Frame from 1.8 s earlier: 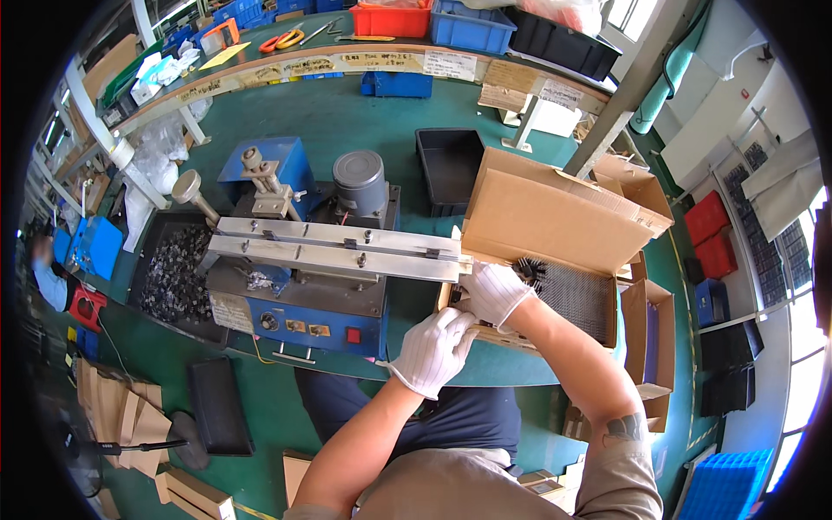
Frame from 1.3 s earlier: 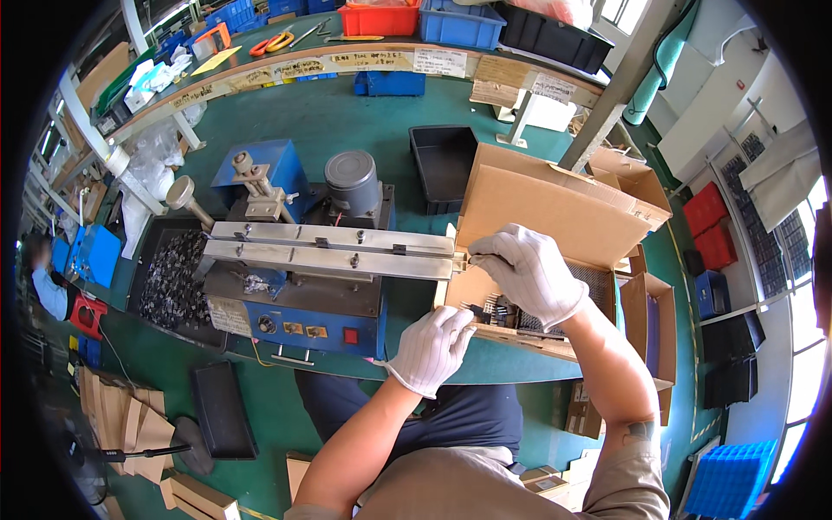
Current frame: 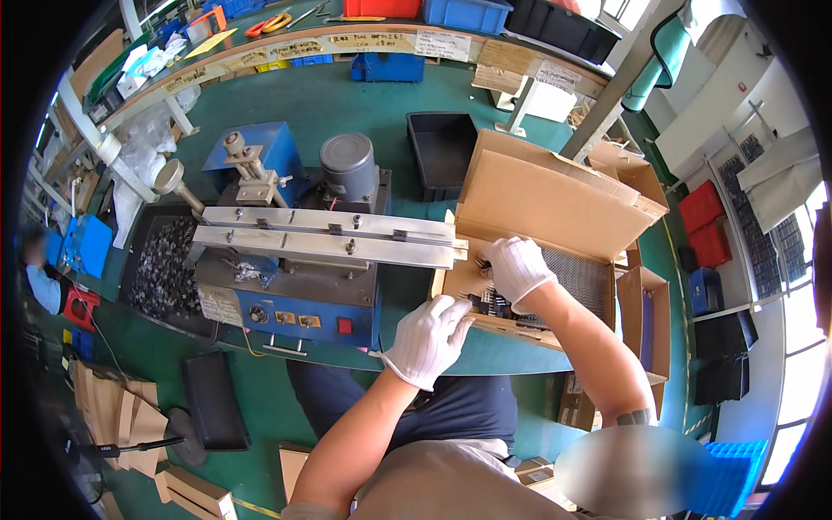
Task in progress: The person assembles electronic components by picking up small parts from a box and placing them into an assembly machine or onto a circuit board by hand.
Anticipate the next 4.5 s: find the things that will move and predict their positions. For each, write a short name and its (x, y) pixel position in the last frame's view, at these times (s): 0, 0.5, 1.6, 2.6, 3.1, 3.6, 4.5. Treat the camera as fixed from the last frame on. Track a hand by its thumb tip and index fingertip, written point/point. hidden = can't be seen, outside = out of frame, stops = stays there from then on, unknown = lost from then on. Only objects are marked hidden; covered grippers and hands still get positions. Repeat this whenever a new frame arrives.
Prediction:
small black component with metal leads: (484, 264) (485, 274) (472, 242) hidden hidden hidden hidden
small black component with metal leads: hidden hidden hidden (503, 264) (494, 253) (476, 247) hidden
right hand: (505, 280)/(499, 265) (484, 274)/(490, 263) (478, 252)/(467, 230) (511, 263)/(513, 259) (491, 256)/(484, 250) (487, 251)/(464, 229) (500, 289)/(506, 278)

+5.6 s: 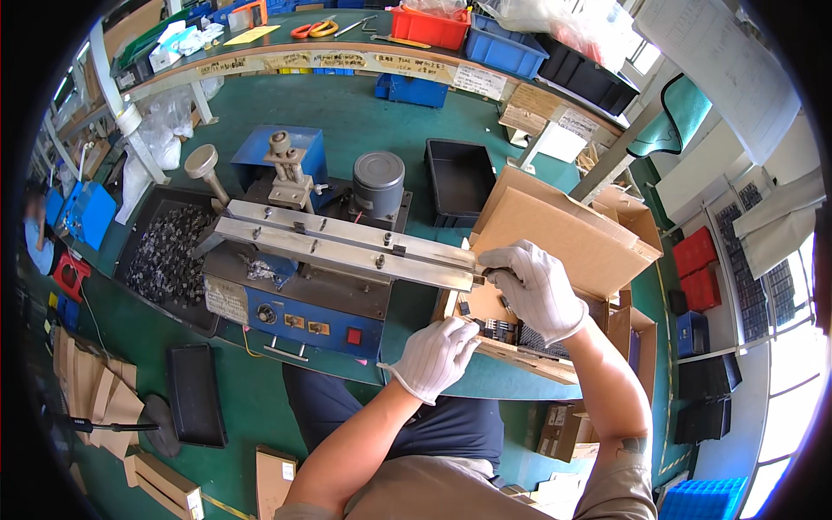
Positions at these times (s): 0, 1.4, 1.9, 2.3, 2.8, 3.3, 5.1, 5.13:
small black component with metal leads: hidden (500, 279) (485, 269) hidden hidden hidden hidden hidden
small black component with metal leads: hidden (478, 319) (478, 319) (478, 319) (477, 317) (482, 272) hidden hidden
right hand: (499, 277)/(487, 261) (513, 279)/(502, 274) (500, 272)/(488, 265) (474, 264)/(474, 249) (479, 320)/(485, 315) (523, 284)/(493, 259) (478, 305)/(480, 300) (474, 305)/(477, 300)

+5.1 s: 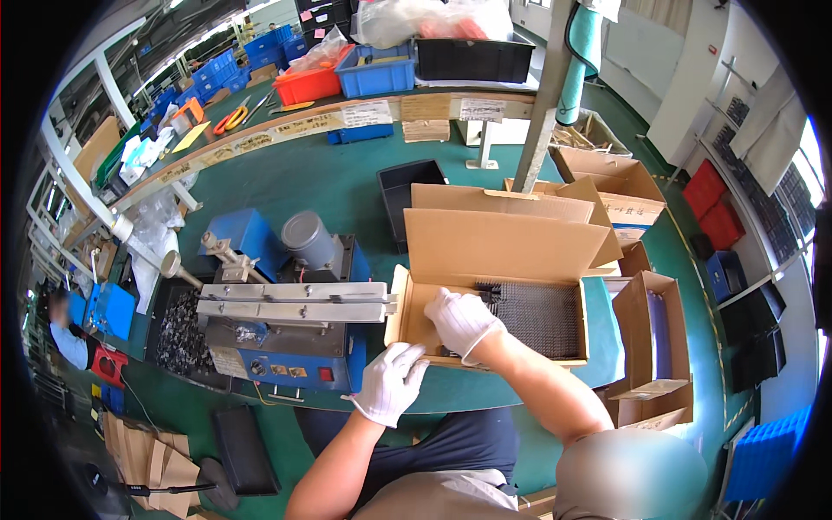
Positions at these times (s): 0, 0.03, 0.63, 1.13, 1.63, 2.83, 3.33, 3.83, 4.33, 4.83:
small black component with metal leads: hidden hidden hidden hidden hidden hidden hidden (452, 324) (422, 295) hidden
right hand: (444, 321)/(446, 316) (440, 322)/(442, 317) (423, 298)/(411, 293) (411, 300)/(399, 293) (430, 274)/(424, 262) (442, 297)/(426, 285) (428, 295)/(432, 279) (444, 322)/(457, 316) (448, 299)/(420, 285) (452, 290)/(449, 277)

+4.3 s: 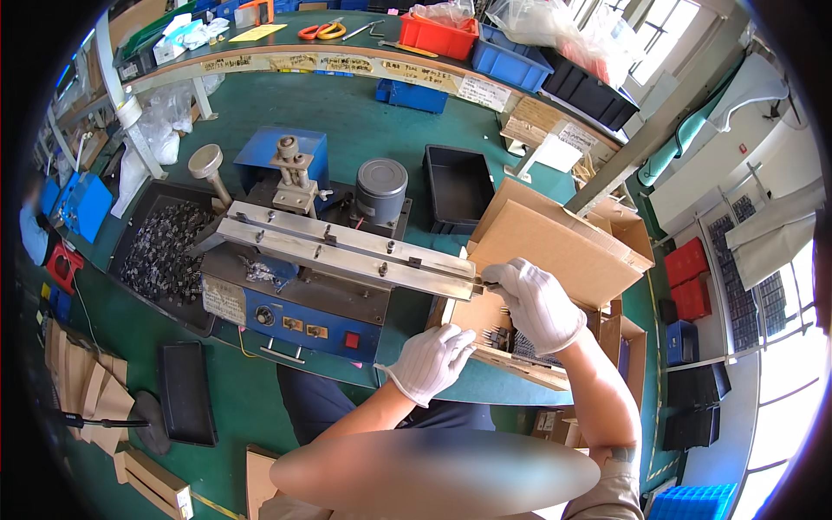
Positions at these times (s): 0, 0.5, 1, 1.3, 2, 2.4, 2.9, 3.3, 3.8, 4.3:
right hand: (509, 294)/(489, 274) (505, 285)/(503, 273) (510, 331)/(505, 323) (506, 335)/(504, 328) (504, 287)/(480, 272) (490, 283)/(481, 264) (484, 334)/(483, 327) (515, 289)/(507, 278) (505, 288)/(496, 277) (488, 282)/(490, 248)

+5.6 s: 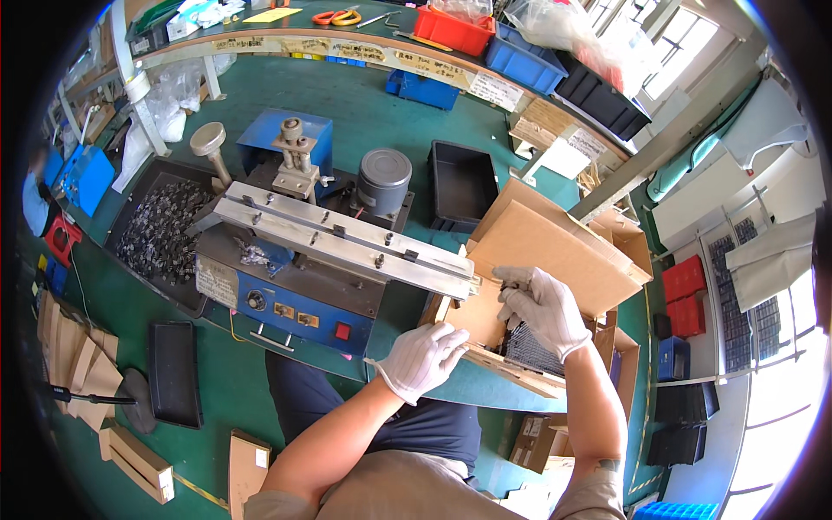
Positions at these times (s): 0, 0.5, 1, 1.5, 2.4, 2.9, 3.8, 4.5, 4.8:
small black component with metal leads: (507, 285) (476, 288) hidden hidden hidden hidden hidden hidden hidden
small black component with metal leads: hidden hidden hidden (503, 290) (475, 286) hidden hidden hidden hidden
left hand: (461, 348)/(463, 337) (462, 348)/(464, 336) (462, 348)/(463, 337) (463, 348)/(465, 336) (463, 348)/(463, 336) (455, 350)/(459, 335) (389, 228)/(406, 222) (455, 277)/(471, 266) (449, 286)/(457, 277)
right hand: (509, 295)/(497, 276) (485, 285)/(489, 279) (465, 303)/(476, 300) (499, 295)/(497, 287) (482, 285)/(480, 265) (474, 359)/(475, 353) (444, 377)/(442, 375) stops

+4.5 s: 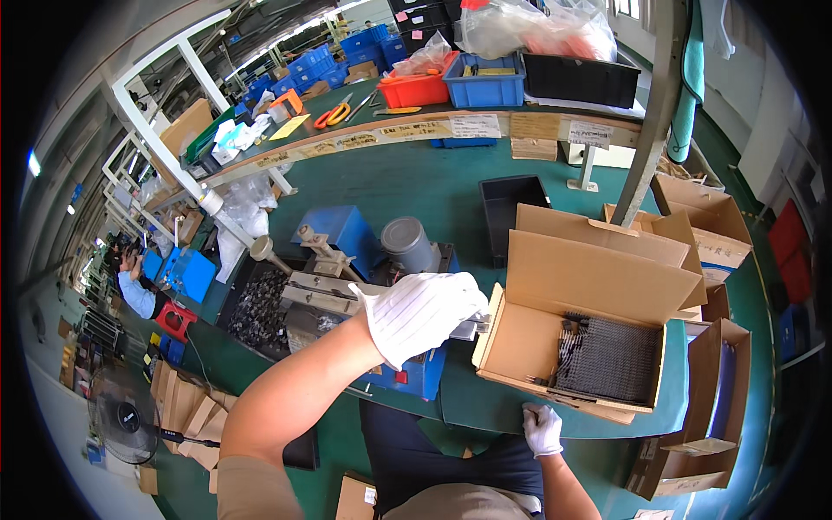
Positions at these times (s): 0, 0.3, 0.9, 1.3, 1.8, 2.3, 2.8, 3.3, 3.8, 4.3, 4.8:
left hand: (463, 320)/(480, 306) (465, 328)/(477, 317) (443, 310)/(456, 305) (540, 363)/(549, 351) (563, 357)/(574, 329) (561, 362)/(568, 340) (558, 365)/(569, 339) (547, 379)/(561, 334) (523, 361)/(534, 349) (537, 397)/(533, 379) (539, 396)/(534, 383)
right hand: (528, 412)/(527, 409) (528, 413)/(527, 410) (528, 413)/(526, 410) (525, 411)/(525, 408) (523, 412)/(524, 408) (522, 413)/(523, 410) (523, 414)/(524, 409) (526, 411)/(526, 408) (537, 410)/(535, 396) (556, 334)/(567, 335) (549, 324)/(541, 311)

